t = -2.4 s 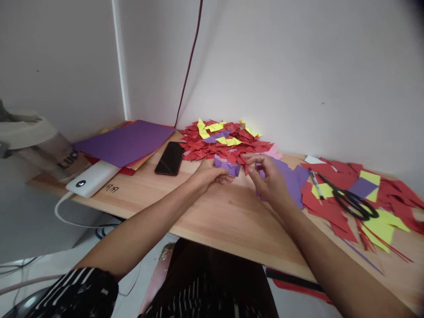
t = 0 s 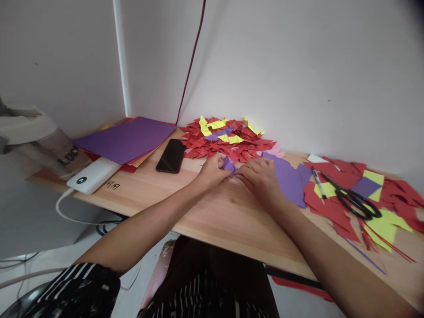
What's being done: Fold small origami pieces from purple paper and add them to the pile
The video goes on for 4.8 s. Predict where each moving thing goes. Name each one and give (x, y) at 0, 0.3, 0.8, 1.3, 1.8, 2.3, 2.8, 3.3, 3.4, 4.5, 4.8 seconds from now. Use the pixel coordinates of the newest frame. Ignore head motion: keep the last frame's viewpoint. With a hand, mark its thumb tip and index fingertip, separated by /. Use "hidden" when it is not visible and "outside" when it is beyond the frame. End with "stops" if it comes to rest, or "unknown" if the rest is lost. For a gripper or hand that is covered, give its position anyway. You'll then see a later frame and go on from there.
small folded purple paper: (229, 166) (231, 167) (232, 168) (234, 167) (236, 167) (236, 167) (235, 167) (237, 168) (236, 168) (239, 168) (247, 161)
left hand: (232, 175)/(229, 163) (233, 174)/(233, 163) (234, 176)/(235, 163) (238, 177)/(237, 170) (239, 179)/(232, 177) (243, 175)/(238, 179) (241, 175)/(238, 179) (241, 175)/(238, 179) (242, 176)/(238, 179) (249, 175)/(242, 179) (258, 171)/(251, 178)
right hand: (236, 173)/(236, 175) (239, 173)/(239, 175) (240, 174)/(239, 177) (242, 173)/(243, 177) (243, 172)/(245, 177) (244, 173)/(245, 177) (244, 172)/(245, 175) (244, 172)/(246, 174) (244, 172)/(246, 174) (242, 169)/(250, 184) (249, 163)/(260, 177)

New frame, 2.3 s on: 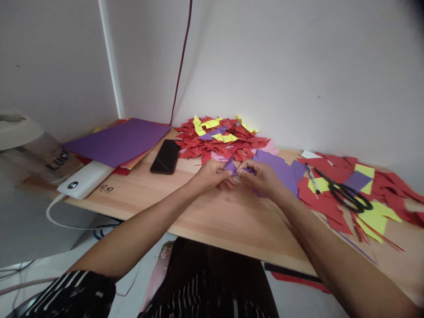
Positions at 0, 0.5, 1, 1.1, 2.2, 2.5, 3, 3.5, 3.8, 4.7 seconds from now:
small folded purple paper: (231, 166) (230, 166) (231, 167) (231, 167) (233, 167) (241, 159) (243, 163) (243, 165) (241, 161) (246, 157)
left hand: (238, 174)/(232, 178) (236, 174)/(233, 177) (236, 174)/(233, 177) (236, 174)/(233, 178) (243, 174)/(236, 178) (251, 169)/(246, 176) (252, 168)/(248, 174) (252, 171)/(246, 179) (248, 166)/(243, 176) (242, 168)/(245, 155)
right hand: (238, 171)/(240, 175) (238, 171)/(239, 174) (238, 170)/(240, 173) (238, 171)/(241, 173) (236, 167)/(245, 182) (243, 161)/(255, 175) (255, 152)/(258, 175) unknown

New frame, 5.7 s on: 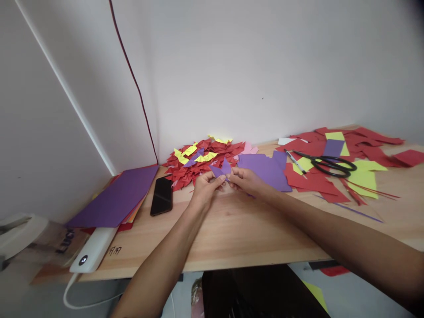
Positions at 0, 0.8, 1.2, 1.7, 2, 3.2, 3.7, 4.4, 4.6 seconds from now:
left hand: (227, 177)/(225, 178) (228, 178)/(221, 179) (228, 179)/(218, 180) (226, 177)/(216, 181) (223, 174)/(214, 179) (221, 171)/(217, 176) (227, 177)/(222, 179) stops

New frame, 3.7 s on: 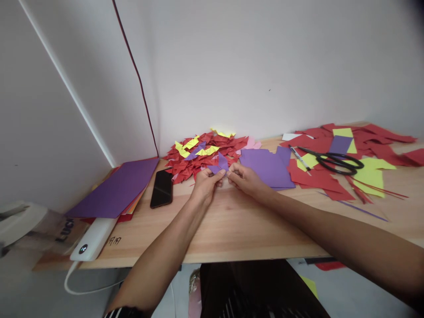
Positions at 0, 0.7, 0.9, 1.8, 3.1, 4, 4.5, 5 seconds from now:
right hand: (226, 173)/(231, 178) (224, 177)/(228, 183) (226, 177)/(231, 183) (225, 177)/(230, 184) (225, 180)/(228, 187) (227, 179)/(230, 185) (226, 178)/(226, 184) (227, 177)/(226, 183)

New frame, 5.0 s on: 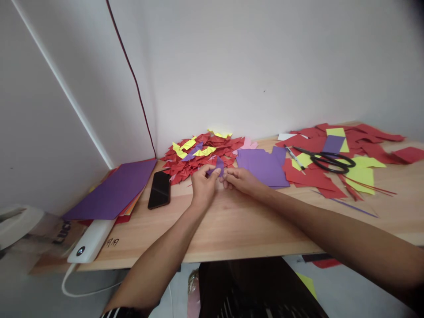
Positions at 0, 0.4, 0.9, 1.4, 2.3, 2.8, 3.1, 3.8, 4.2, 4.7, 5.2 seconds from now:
small folded purple paper: (219, 168) (216, 168) (215, 174) (216, 175) (219, 167) (217, 168) (217, 169) (213, 178) (217, 168) (223, 161) (226, 169)
left hand: (220, 169)/(220, 174) (219, 167)/(217, 172) (223, 170)/(220, 172) (220, 167)/(217, 174) (223, 168)/(218, 176) (224, 170)/(218, 174) (222, 169)/(219, 175) (215, 164)/(214, 166) (222, 171)/(217, 171) (214, 164)/(208, 166) (229, 173)/(228, 171)
right hand: (223, 178)/(223, 183) (221, 176)/(222, 184) (224, 182)/(224, 189) (219, 181)/(223, 188) (222, 173)/(227, 183) (222, 176)/(228, 185) (222, 177)/(225, 187) (220, 181)/(225, 191) (223, 173)/(226, 184) (228, 168)/(230, 177) (228, 174)/(231, 180)

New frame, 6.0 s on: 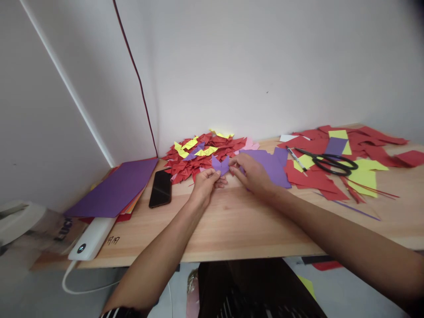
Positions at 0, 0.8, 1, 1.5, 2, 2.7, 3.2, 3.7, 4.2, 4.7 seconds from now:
left hand: (225, 170)/(220, 177) (223, 172)/(217, 176) (223, 173)/(219, 177) (225, 172)/(222, 177) (230, 179)/(226, 179) (225, 173)/(223, 172) (223, 172)/(222, 173) (226, 172)/(221, 169) stops

